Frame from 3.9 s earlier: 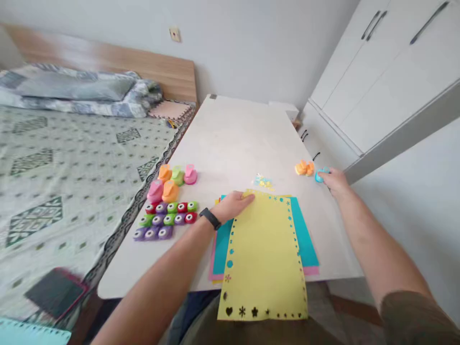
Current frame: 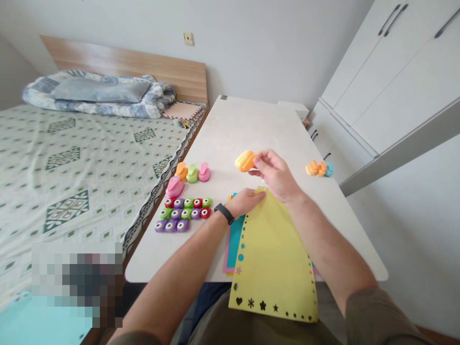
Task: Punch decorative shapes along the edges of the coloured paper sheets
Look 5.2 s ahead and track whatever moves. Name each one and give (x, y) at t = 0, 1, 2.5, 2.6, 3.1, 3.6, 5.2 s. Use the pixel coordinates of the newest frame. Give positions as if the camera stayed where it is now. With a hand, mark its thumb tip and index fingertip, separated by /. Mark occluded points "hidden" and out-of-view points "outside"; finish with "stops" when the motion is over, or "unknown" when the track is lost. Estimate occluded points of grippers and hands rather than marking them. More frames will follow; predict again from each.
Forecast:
large orange craft punch: (246, 161) (308, 184) (303, 190) stops
yellow punched paper sheet: (273, 249) (278, 244) stops
left hand: (269, 195)/(263, 205) (271, 192)/(271, 201) stops
right hand: (254, 158)/(257, 161) (315, 176)/(309, 177) (305, 175)/(298, 184) stops

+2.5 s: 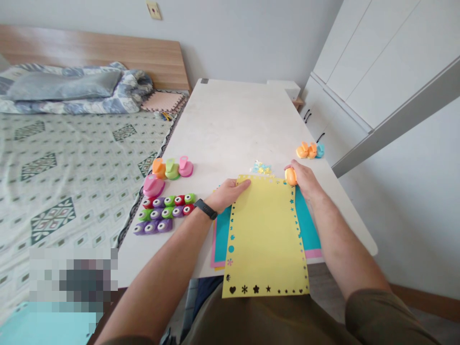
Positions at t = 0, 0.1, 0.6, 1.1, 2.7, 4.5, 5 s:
large orange craft punch: (290, 175) (291, 175) (292, 174) (293, 175) (290, 177) hidden (302, 171)

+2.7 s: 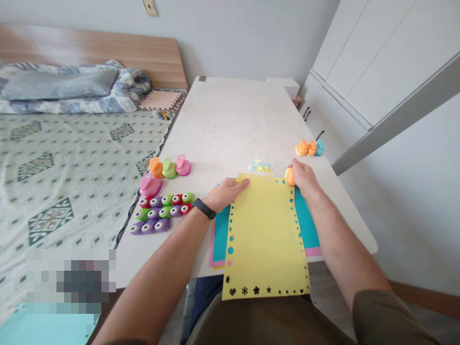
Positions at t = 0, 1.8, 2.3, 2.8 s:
large orange craft punch: (290, 175) hidden (302, 170) (304, 166)

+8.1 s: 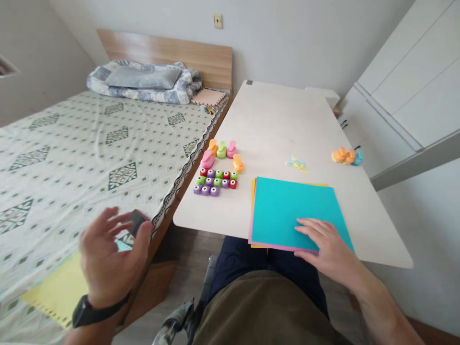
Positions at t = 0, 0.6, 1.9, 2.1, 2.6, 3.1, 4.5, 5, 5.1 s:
teal-topped stack of coloured paper: (297, 214) (298, 220) (311, 196) (321, 171) (316, 162) (317, 160) (296, 214) (299, 214) (300, 223)
left hand: (155, 226)/(115, 208) (256, 235)/(248, 225) (274, 200)/(271, 199) (282, 182)/(279, 181) (280, 166)/(279, 168) (281, 165)/(282, 164) (268, 199)/(262, 200) (274, 196)/(268, 195) (273, 203)/(268, 202)
right hand: (298, 249)/(296, 230) (310, 257)/(301, 247) (372, 197)/(371, 192) (387, 180)/(390, 172) (368, 178)/(364, 167) (367, 182)/(367, 169) (334, 213)/(340, 199) (341, 208)/(344, 194) (343, 216)/(343, 200)

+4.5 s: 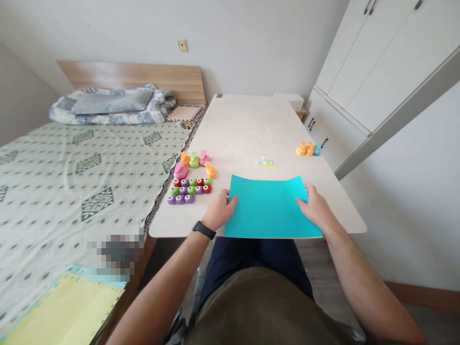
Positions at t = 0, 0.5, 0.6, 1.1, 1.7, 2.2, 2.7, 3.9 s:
teal-topped stack of coloured paper: (270, 207) (271, 206) (273, 214) (269, 193) (273, 206) (272, 206) (272, 194) (272, 202)
left hand: (237, 197)/(233, 199) (238, 192)/(236, 193) (238, 199)/(236, 199) (239, 183)/(235, 185) (241, 197)/(237, 198) (237, 195)/(234, 192) (237, 192)/(232, 187) (236, 195)/(234, 193)
right hand: (297, 199)/(302, 186) (300, 193)/(302, 181) (301, 199)/(301, 186) (295, 182)/(296, 174) (301, 195)/(302, 184) (303, 193)/(302, 185) (300, 183)/(299, 176) (302, 189)/(305, 192)

